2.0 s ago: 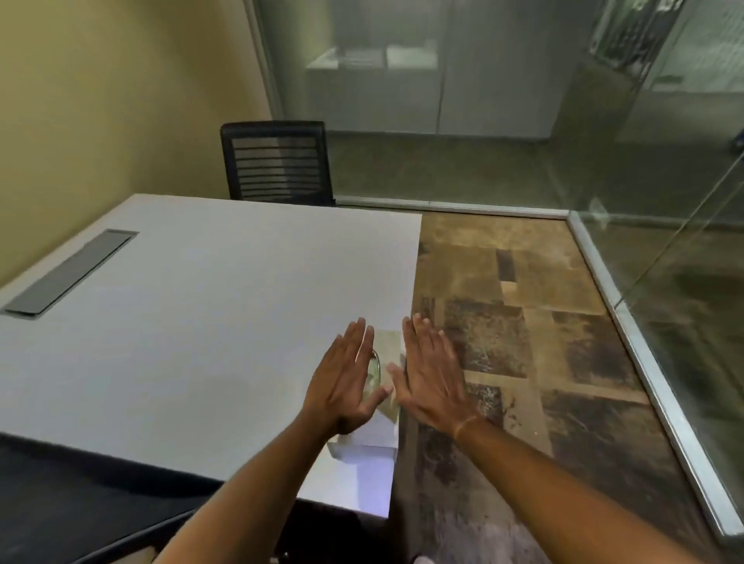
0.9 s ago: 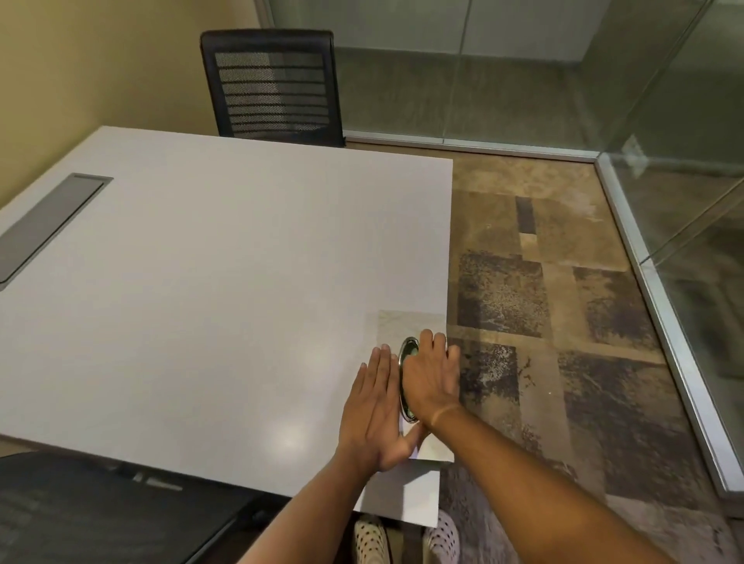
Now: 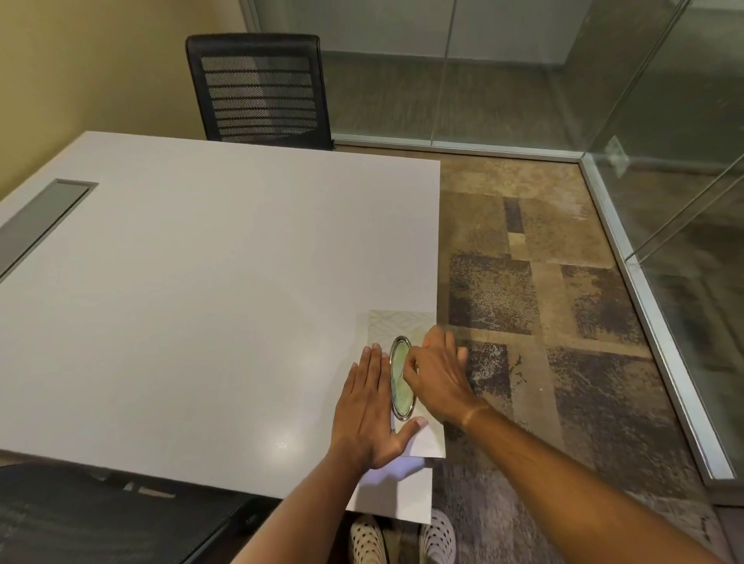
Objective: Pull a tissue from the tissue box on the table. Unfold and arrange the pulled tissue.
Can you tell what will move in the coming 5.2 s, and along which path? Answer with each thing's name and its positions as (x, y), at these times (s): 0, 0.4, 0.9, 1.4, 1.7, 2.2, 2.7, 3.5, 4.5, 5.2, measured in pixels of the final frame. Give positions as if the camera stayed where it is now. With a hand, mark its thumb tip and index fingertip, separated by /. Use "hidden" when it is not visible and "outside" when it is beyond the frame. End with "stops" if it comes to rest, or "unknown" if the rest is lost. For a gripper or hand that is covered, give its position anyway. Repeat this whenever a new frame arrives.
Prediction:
white paper tissue: hidden (408, 369) (417, 344) (430, 314) (430, 299) (424, 284) (424, 283) (423, 282) (413, 279) (413, 279)
left hand: (424, 413)/(386, 353) (425, 414)/(387, 352) (424, 416)/(385, 353) (385, 326)/(378, 303) (427, 273)/(426, 279) (408, 266)/(415, 266) (417, 266)/(426, 258) (406, 268)/(392, 282) (391, 264)/(396, 278) (378, 254)/(378, 264)
right hand: (410, 354)/(412, 368) (411, 355)/(411, 362) (431, 323)/(427, 332) (445, 288)/(438, 292) (433, 277)/(432, 286) (435, 274)/(434, 268) (420, 278)/(418, 270) (438, 269)/(432, 271) (423, 273)/(421, 273) (445, 268)/(425, 278)

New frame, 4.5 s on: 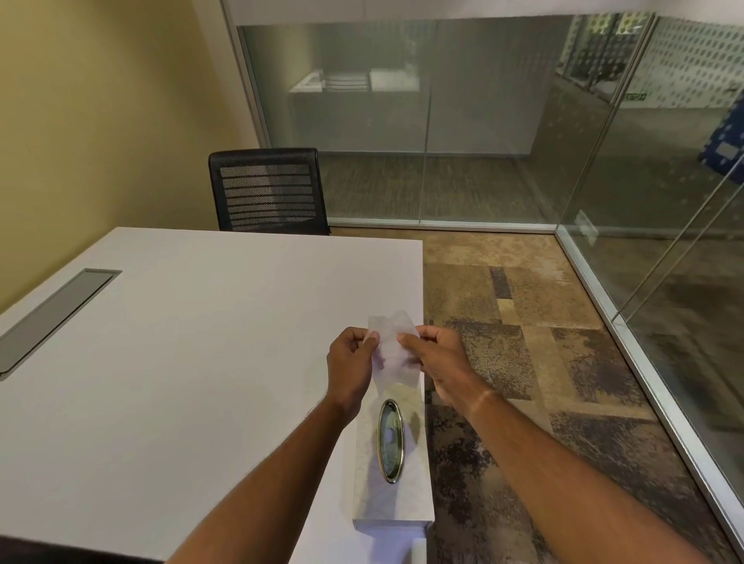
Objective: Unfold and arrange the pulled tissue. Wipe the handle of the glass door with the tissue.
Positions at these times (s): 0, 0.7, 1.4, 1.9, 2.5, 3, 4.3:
white paper tissue: (392, 344) (391, 344) (390, 357) (401, 349) (514, 345) outside outside
left hand: (372, 333)/(377, 344) (360, 324)/(362, 333) (353, 326)/(353, 336) (373, 322)/(369, 318) (478, 332)/(466, 280) outside outside
right hand: (399, 339)/(399, 339) (418, 334)/(403, 344) (424, 364)/(404, 347) (405, 338)/(409, 344) (530, 333)/(528, 330) outside outside

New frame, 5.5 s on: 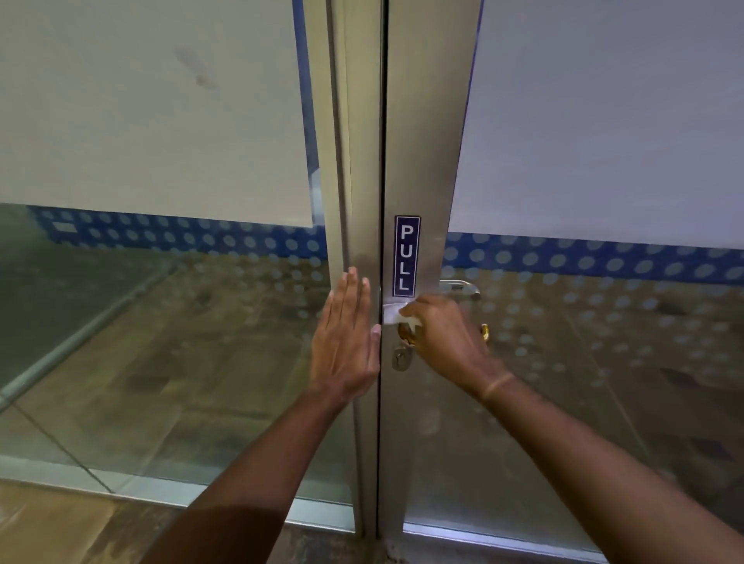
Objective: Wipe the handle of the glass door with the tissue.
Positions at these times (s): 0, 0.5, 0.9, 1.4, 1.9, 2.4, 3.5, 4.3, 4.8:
white paper tissue: (399, 314) (417, 325) (432, 338) (425, 333) (414, 331) (472, 342) (487, 377) (480, 339) (432, 359)
left hand: (375, 325)/(361, 276) (381, 303)/(370, 255) stops
right hand: (409, 329)/(403, 317) (384, 333)/(393, 338) (398, 351)/(397, 347) (406, 347)/(400, 345) (421, 350)/(407, 340) (489, 365)/(463, 338) (508, 361)/(490, 350) (488, 347)/(477, 326) (433, 379)/(430, 342)

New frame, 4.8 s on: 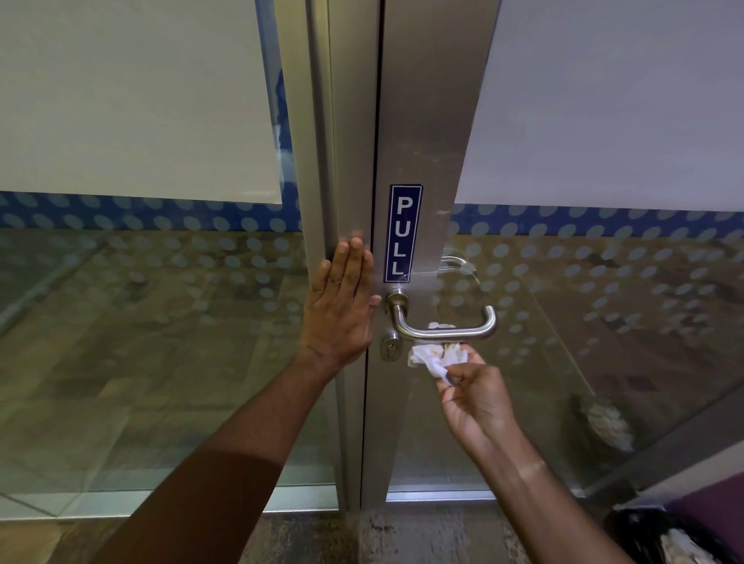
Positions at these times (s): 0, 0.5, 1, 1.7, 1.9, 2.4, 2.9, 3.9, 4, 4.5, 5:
white paper tissue: (437, 356) (392, 340) (425, 381) (410, 298) (391, 299) (392, 303) (416, 306) (398, 301) (392, 309) (387, 330) (380, 352)
right hand: (441, 380)/(432, 335) (395, 355)/(394, 318) (438, 364)/(418, 355) (419, 295)/(408, 277) (397, 311)/(397, 300) (388, 304)/(388, 300) (412, 300)/(407, 307) (396, 303)/(393, 288) (393, 315)/(395, 302) (382, 326)/(385, 320) (381, 348)/(377, 339)

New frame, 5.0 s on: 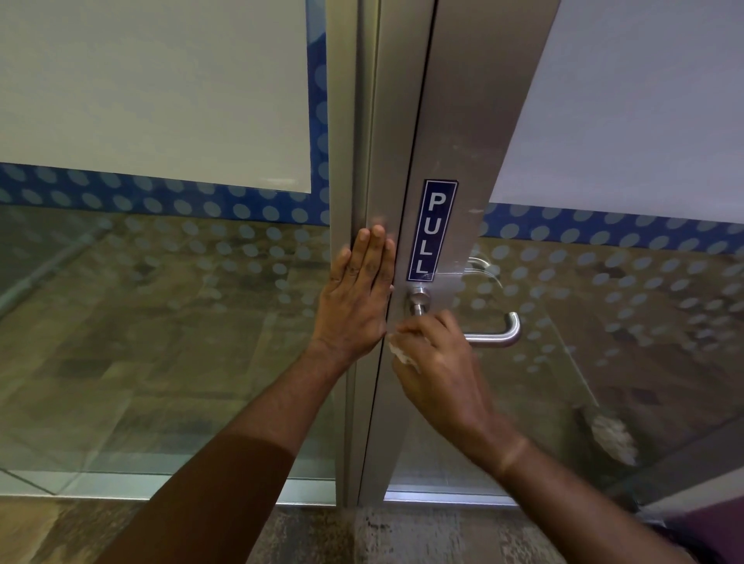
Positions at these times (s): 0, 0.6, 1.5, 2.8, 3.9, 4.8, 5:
white paper tissue: (401, 352) (438, 343) (438, 324) (422, 378) hidden hidden hidden
right hand: (402, 348)/(398, 339) (427, 343)/(433, 336) (423, 315)/(426, 314) (419, 383)/(411, 369) (399, 322)/(406, 321) (406, 350)/(418, 348) (419, 369)/(427, 371)

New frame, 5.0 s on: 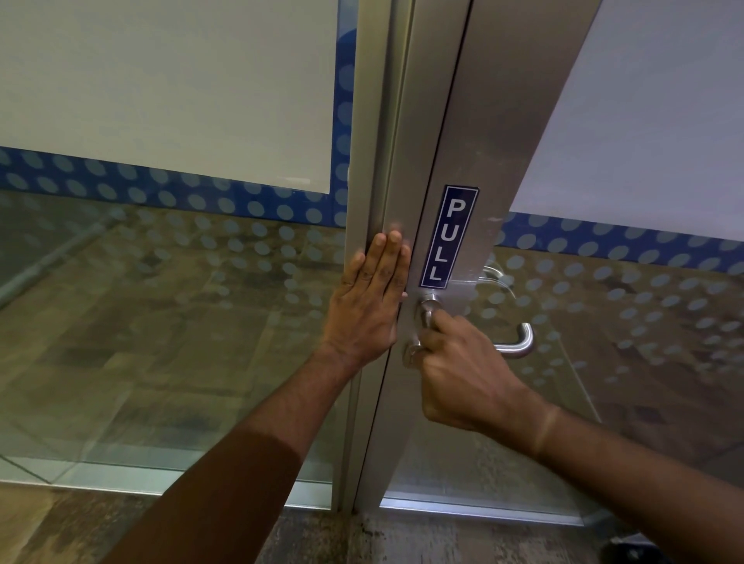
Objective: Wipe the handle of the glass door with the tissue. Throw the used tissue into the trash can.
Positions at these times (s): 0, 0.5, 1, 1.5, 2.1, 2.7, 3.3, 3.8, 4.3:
white paper tissue: hidden hidden (525, 354) (554, 346) (602, 353) outside outside outside outside
left hand: (399, 288)/(399, 240) (400, 288)/(400, 240) (398, 288)/(399, 238) (397, 288)/(398, 237) (510, 344)/(510, 272) (721, 479)/(728, 390) outside outside outside
right hand: (429, 377)/(437, 380) (445, 329)/(429, 322) (537, 367)/(508, 357) (547, 347)/(532, 321) (597, 359)/(607, 326) outside outside outside outside

